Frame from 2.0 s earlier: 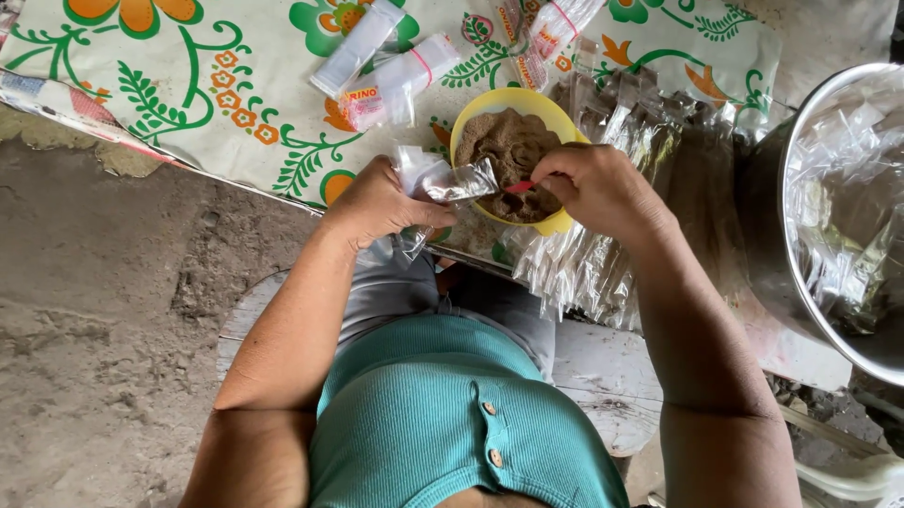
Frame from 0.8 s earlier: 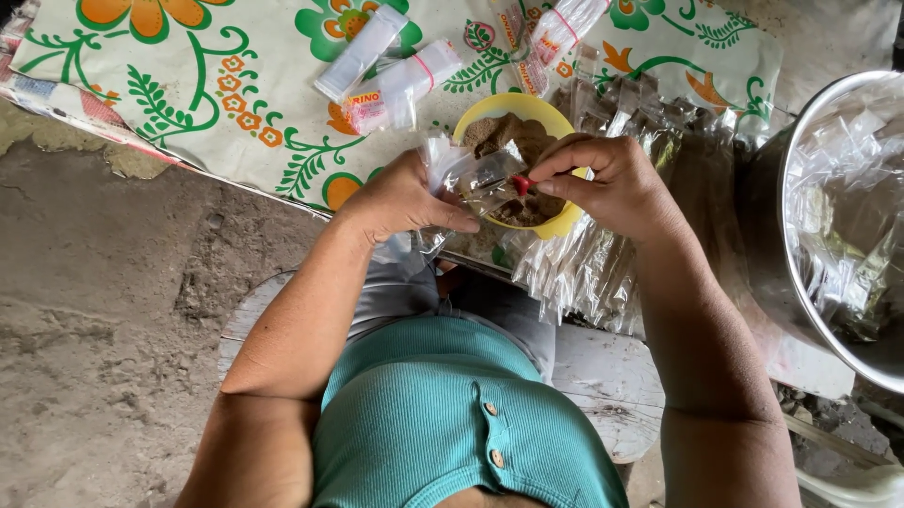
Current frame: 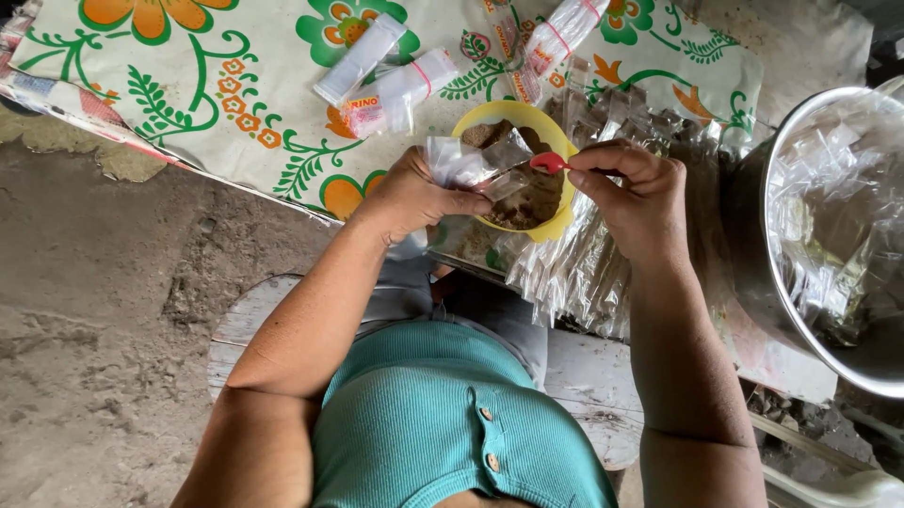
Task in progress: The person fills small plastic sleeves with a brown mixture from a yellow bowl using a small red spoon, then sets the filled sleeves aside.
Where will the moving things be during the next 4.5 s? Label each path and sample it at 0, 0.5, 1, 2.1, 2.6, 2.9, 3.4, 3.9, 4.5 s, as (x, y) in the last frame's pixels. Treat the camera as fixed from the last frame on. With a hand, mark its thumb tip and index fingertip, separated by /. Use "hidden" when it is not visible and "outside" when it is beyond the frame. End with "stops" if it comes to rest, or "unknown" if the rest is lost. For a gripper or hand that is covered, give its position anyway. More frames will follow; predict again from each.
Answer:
small red spoon: (551, 164) (551, 154) (532, 165) hidden (541, 171) (541, 171) (541, 171) (541, 171) (531, 174)
bunch of empty plastic sleeves: (452, 164) (455, 157) (465, 163) (553, 150) (544, 233) (538, 228) (532, 200) (525, 196) (428, 168)
clear plastic sleeve: (500, 158) (496, 143) (510, 151) (607, 142) (659, 196) (732, 138) hidden hidden hidden
left hand: (491, 202)/(485, 179) (497, 202)/(494, 178) (506, 207)/(504, 175) (588, 191)/(597, 184) (565, 283)/(561, 278) (568, 264)/(570, 272) (559, 193)/(577, 231) (549, 211)/(548, 235) (464, 163)/(481, 200)
right hand: (570, 173)/(573, 163) (570, 166)/(572, 154) (572, 154)/(558, 173) (594, 162)/(612, 171) (828, 67)/(850, 72) outside (610, 314)/(631, 298) (552, 252)/(600, 186) (571, 200)/(574, 189)

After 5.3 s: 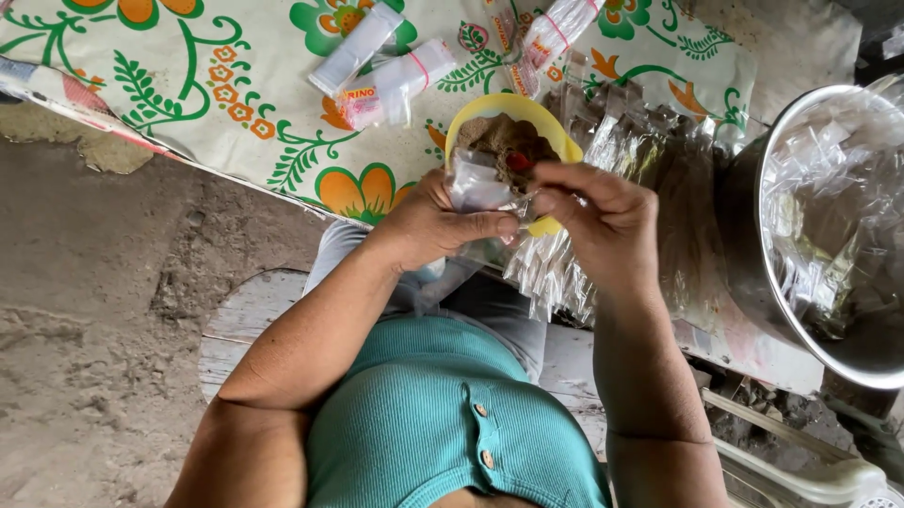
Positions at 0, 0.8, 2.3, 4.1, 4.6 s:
small red spoon: (520, 162) (523, 163) (524, 173) (560, 165) (560, 165)
bunch of empty plastic sleeves: (476, 185) (435, 166) (448, 155) (512, 199) (528, 191)
clear plastic sleeve: (520, 209) (487, 186) (489, 187) (656, 183) hidden
left hand: (520, 218)/(515, 214) (478, 207)/(463, 196) (483, 213)/(474, 186) (537, 221)/(551, 229) (556, 224)/(574, 203)
right hand: (546, 188)/(542, 172) (543, 166)/(540, 144) (543, 171)/(532, 165) (642, 251)/(637, 256) (675, 270)/(685, 244)

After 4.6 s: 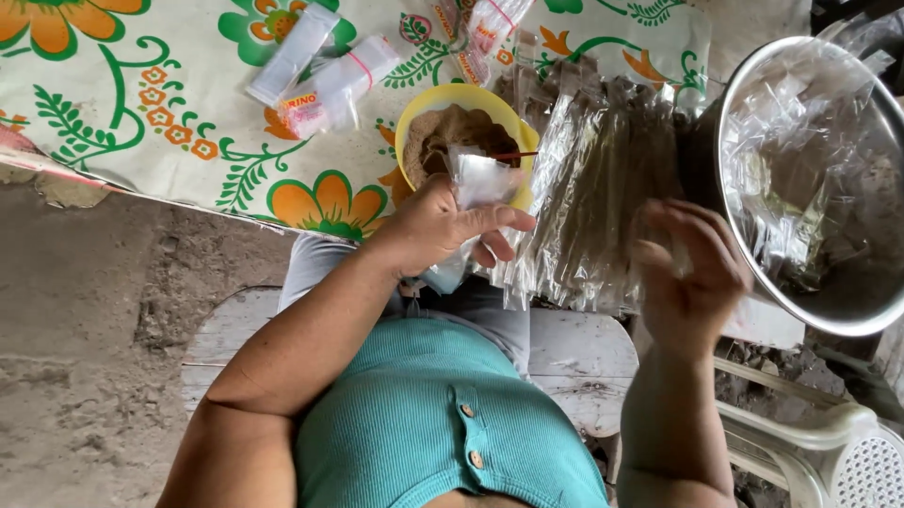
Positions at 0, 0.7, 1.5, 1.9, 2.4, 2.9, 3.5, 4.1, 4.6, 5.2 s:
small red spoon: (508, 155) (508, 155) (466, 160) (464, 164) (451, 177) (479, 164) (506, 139) (504, 153) stops
bunch of empty plastic sleeves: (479, 183) (455, 174) (364, 162) (359, 169) (360, 162) (405, 151) (422, 148) (467, 183) (473, 208) (471, 169)
clear plastic sleeve: hidden (493, 207) (425, 178) (407, 187) (404, 189) (454, 180) (467, 160) (538, 160) (569, 166) (603, 173)
left hand: (510, 214)/(528, 190) (500, 214)/(498, 218) (419, 200)/(404, 189) (406, 207)/(385, 196) (411, 214)/(391, 196) (452, 206)/(439, 182) (462, 185)/(457, 165) (504, 231)/(511, 196) (505, 244)/(508, 244) (487, 192)/(515, 176)
right hand: (634, 247)/(642, 219) (501, 199)/(509, 198) (492, 156)/(485, 140) (492, 162)/(471, 166) (472, 178)/(457, 178) (493, 162)/(480, 154) (537, 149)/(528, 133) (569, 139)/(565, 168) unknown

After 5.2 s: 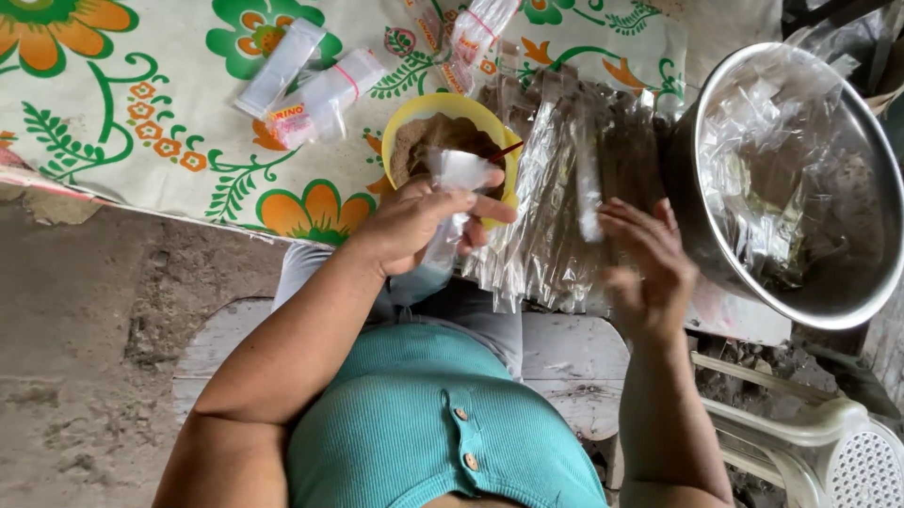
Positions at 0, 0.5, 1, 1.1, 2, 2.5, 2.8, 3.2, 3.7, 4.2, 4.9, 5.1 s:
small red spoon: (501, 152) (501, 152) (501, 152) (501, 152) (460, 170) (437, 188) (442, 180) (446, 190) (463, 173) (446, 181) (489, 142) (488, 144)
bunch of empty plastic sleeves: (458, 176) (461, 182) (435, 170) (423, 167) (346, 174) (349, 175) (355, 170) (350, 172) (374, 165) (403, 157) (393, 161) (408, 177)
clear plastic sleeve: (588, 176) hidden hidden hidden (599, 156) stops
clear plastic sleeve: hidden hidden (478, 192) (472, 194) (394, 188) (394, 195) (404, 193) (394, 192) (418, 194) (435, 185) (439, 174) (446, 182)
left hand: (474, 197)/(501, 182) (492, 217)/(500, 203) (480, 203)/(469, 209) (478, 205)/(466, 204) (402, 212)/(378, 200) (399, 220)/(380, 199) (404, 220)/(386, 197) (400, 222)/(379, 199) (426, 216)/(405, 195) (442, 207)/(434, 185) (439, 196)/(432, 182) (451, 203)/(451, 190)
right hand: (595, 282)/(592, 230) (501, 204)/(510, 172) (493, 180)/(494, 183) (510, 171)/(505, 167) (469, 164)/(469, 168) (448, 179)/(442, 186) (453, 180)/(448, 176) (458, 184)/(450, 184) (472, 173)/(469, 162) (455, 170)/(455, 179) (497, 153)/(500, 134) (446, 210)/(455, 172)

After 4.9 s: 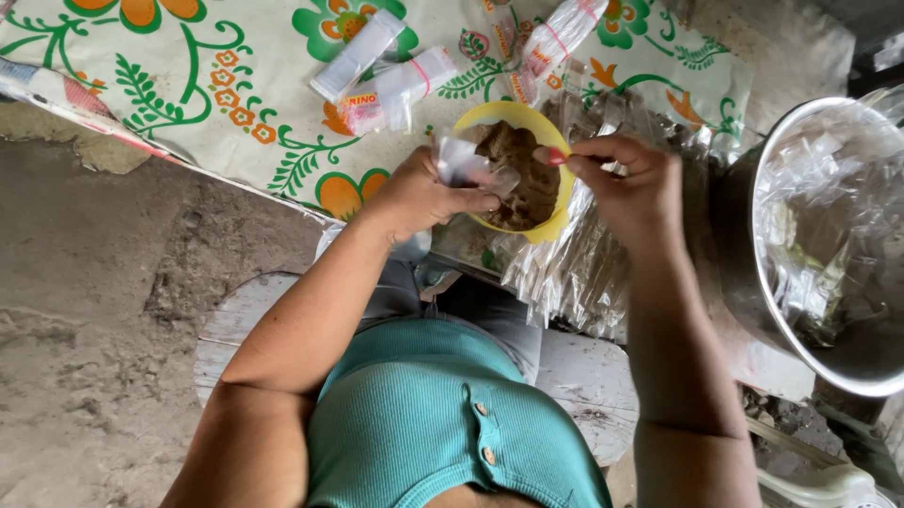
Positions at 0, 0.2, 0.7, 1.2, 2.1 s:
bunch of empty plastic sleeves: (458, 161) (471, 179) (508, 205) (513, 217) (519, 243)
clear plastic sleeve: (500, 181) (507, 189) (524, 212) (544, 238) (653, 188)
left hand: (496, 202)/(491, 188) (509, 212)/(510, 198) (532, 250)/(542, 228) (556, 258)/(560, 247) (535, 285)/(538, 283)
right hand: (562, 169)/(567, 151) (509, 218)/(523, 183) (576, 206)/(579, 216) (548, 235)/(556, 234) (743, 113)/(747, 125)

